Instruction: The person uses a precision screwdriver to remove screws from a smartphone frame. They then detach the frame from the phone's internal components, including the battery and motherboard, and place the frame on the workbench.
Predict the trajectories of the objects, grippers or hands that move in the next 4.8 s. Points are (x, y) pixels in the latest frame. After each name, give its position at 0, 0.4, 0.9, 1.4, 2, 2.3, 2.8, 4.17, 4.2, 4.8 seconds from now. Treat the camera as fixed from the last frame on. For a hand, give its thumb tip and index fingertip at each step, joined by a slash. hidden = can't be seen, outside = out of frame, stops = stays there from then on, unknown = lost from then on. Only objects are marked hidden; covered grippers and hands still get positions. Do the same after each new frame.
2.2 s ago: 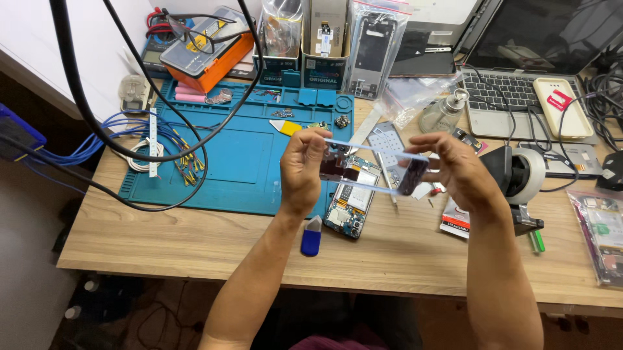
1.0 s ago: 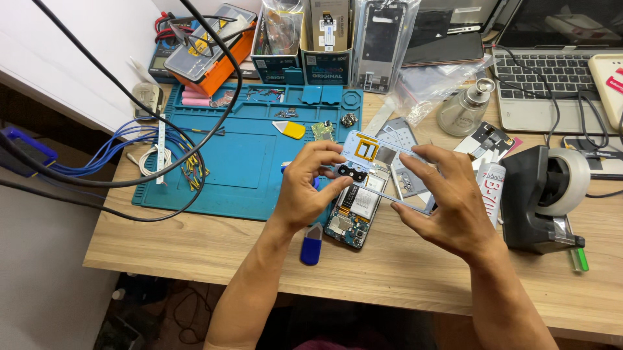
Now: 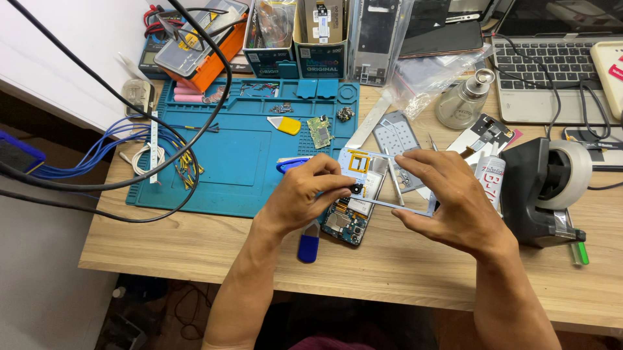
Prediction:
light blue phone midframe: (386, 180) (386, 179) (383, 163) (390, 172) (395, 174) (395, 174) (397, 175) (389, 175) (389, 175) (394, 206)
black camera lens cover: (354, 188) (352, 187) (350, 162) (359, 168) (376, 183) (378, 183) (382, 189) (364, 172) (363, 172) (369, 179)
left hand: (350, 192)/(357, 188) (351, 193)/(355, 187) (343, 172)/(334, 151) (354, 178)/(350, 164) (375, 192)/(373, 177) (376, 194)/(374, 179) (380, 199)/(378, 183) (355, 179)/(347, 165) (355, 179)/(346, 165) (361, 184)/(359, 175)
right hand: (399, 211)/(397, 163) (398, 212)/(394, 165) (395, 198)/(406, 153) (383, 192)/(392, 171) (378, 192)/(382, 183) (380, 194)/(382, 180) (382, 198)/(380, 185) (380, 195)/(382, 180) (379, 195)/(380, 181) (381, 191)/(382, 191)

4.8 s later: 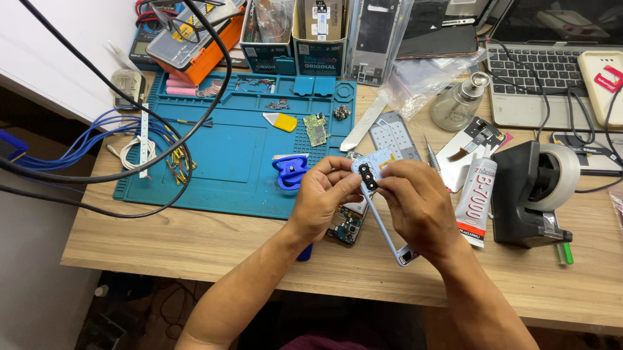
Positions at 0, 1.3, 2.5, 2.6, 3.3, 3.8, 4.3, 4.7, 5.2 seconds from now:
light blue phone midframe: (392, 204) (382, 227) (381, 227) (380, 222) (349, 147) (349, 141) (344, 134) (388, 142) (382, 151)
black camera lens cover: (368, 177) (379, 184) (377, 185) (375, 181) (308, 141) (310, 147) (303, 147) (347, 165) (341, 172)
silver pen-shaped precision tool: hidden hidden hidden hidden (387, 171) (491, 168) (466, 180) (484, 179) (477, 180)
left hand: (359, 182)/(357, 173) (368, 194)/(364, 177) (369, 197)/(360, 177) (365, 194)/(358, 174) (317, 158)/(303, 139) (322, 164)/(317, 138) (318, 164)/(308, 134) (336, 173)/(343, 160) (344, 177)/(340, 161)
right hand: (380, 189)/(381, 189) (380, 200)/(377, 180) (376, 199)/(378, 186) (374, 199)/(377, 178) (392, 200)/(404, 188) (467, 179)/(468, 177) (425, 170)/(448, 160) (445, 162)/(462, 157) (436, 169)/(455, 162)

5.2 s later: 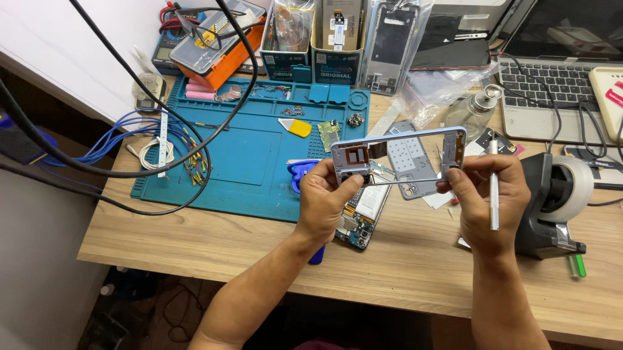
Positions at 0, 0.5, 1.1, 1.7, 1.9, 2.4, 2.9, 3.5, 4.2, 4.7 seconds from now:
light blue phone midframe: (399, 158) (395, 160) (408, 154) (396, 161) (397, 159) (405, 155) (366, 152) stops
black camera lens cover: (358, 178) (358, 183) (370, 178) (362, 181) (363, 181) (385, 198) (381, 190) (385, 192) (385, 192) (388, 196)
silver pen-shaped precision tool: (494, 190) (492, 193) (507, 189) (494, 191) (496, 191) (525, 204) (465, 196) (459, 189) (458, 204) (466, 191)
left hand: (362, 183)/(357, 167) (363, 187)/(356, 168) (365, 182)/(370, 172) (368, 186)/(368, 170) (370, 187)/(369, 171) (381, 199)/(380, 180) (377, 198)/(370, 174) (381, 199)/(374, 179) stops
right hand: (453, 178)/(472, 171) (451, 178)/(471, 173) (467, 169)/(484, 165) (453, 177)/(472, 171) (456, 176)/(475, 170) (509, 179)/(510, 149) (424, 196)/(421, 183) (420, 189)/(421, 184) (414, 196)/(417, 192) (429, 190)/(426, 189)

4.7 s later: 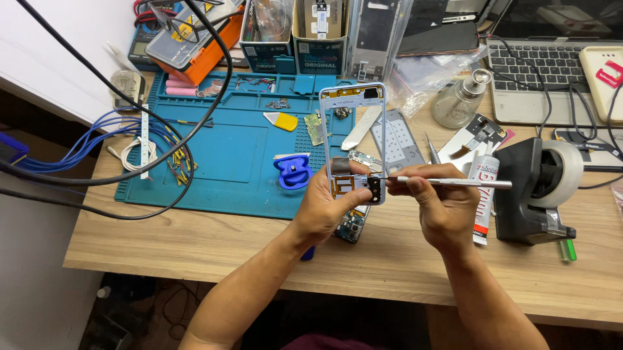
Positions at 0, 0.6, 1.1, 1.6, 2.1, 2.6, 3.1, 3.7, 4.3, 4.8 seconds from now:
light blue phone midframe: (353, 145) (367, 154) (364, 161) (353, 151) (349, 150) stops
black camera lens cover: (374, 190) (383, 198) (382, 204) (375, 195) (371, 193) stops
silver pen-shaped precision tool: (451, 182) (455, 179) (454, 181) (462, 197) (445, 202) (442, 207) (441, 180) (435, 204) (432, 198) (434, 174)
left hand: (367, 195)/(361, 175) (386, 210)/(383, 187) (393, 232)/(382, 194) (386, 224)/(373, 188) (381, 214)/(367, 187) (380, 213)/(366, 188) (378, 212)/(367, 181) (382, 211)/(367, 176) (381, 208)/(364, 177) (383, 210)/(374, 177)
right hand: (413, 183)/(411, 182) (426, 179)/(421, 173) (420, 182)/(417, 176) (412, 194)/(414, 191) (399, 197)/(405, 192) (397, 198)/(400, 192) (406, 184)/(403, 185) (395, 191)/(401, 188) (397, 187)/(398, 188) (411, 176)/(406, 179)

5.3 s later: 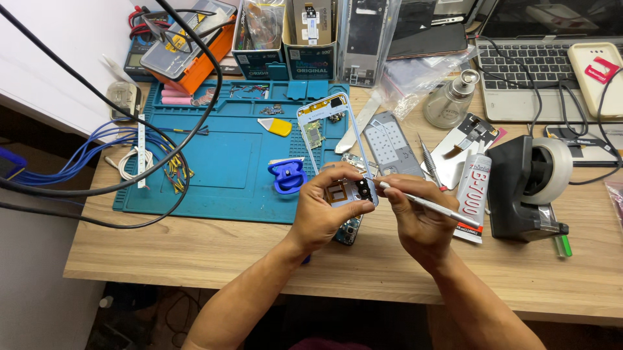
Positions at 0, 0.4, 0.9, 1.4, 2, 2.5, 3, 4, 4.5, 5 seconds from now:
light blue phone midframe: (338, 154) (335, 154) (332, 153) (334, 154) (337, 153) (339, 157) (336, 159) (362, 177) (363, 186) (360, 188)
black camera lens cover: (364, 191) (363, 192) (360, 190) (361, 191) (361, 192) (355, 187) (371, 179) (403, 164) (386, 168) (364, 184)
silver pen-shaped precision tool: (428, 204) (424, 207) (417, 215) (425, 179) (424, 173) (433, 173) (395, 193) (462, 171) (448, 172) (417, 182)
left hand: (374, 209)/(361, 180) (371, 211)/(357, 181) (369, 209)/(356, 181) (371, 210)/(358, 182) (370, 210)/(356, 185) (364, 200)/(351, 182) (362, 193)/(360, 188) (366, 209)/(343, 152) (355, 189)/(351, 168) (359, 190)/(359, 178)
right hand: (390, 193)/(392, 189) (387, 195)/(388, 190) (379, 200)/(383, 195) (394, 181)/(391, 183) (402, 178)/(395, 180) (415, 170)/(407, 170) (366, 199)/(365, 189) (410, 179)/(417, 168) (396, 184)/(400, 170) (372, 198)/(374, 183)

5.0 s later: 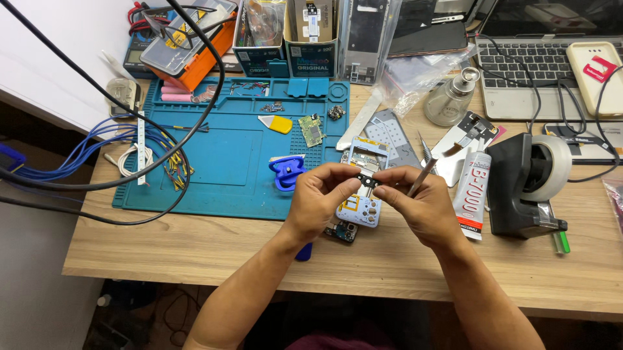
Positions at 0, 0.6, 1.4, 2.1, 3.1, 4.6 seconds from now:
light blue phone midframe: (363, 185) (362, 185) (361, 188) (356, 189) (380, 177) (405, 200)
black camera lens cover: (367, 181) (420, 174) (411, 210) hidden hidden hidden
silver pen-shaped precision tool: (422, 178) (475, 171) (432, 178) hidden (439, 213) (439, 213)
left hand: (362, 186)/(363, 175) (341, 175)/(349, 170) (354, 190)/(356, 186) (326, 170)/(332, 165) (332, 172)/(338, 163) (364, 195)/(353, 183)
right hand: (376, 195)/(377, 180) (433, 184)/(431, 167) (438, 211)/(444, 198) (391, 204)/(345, 176) (392, 204)/(378, 150) (424, 219)/(406, 193)

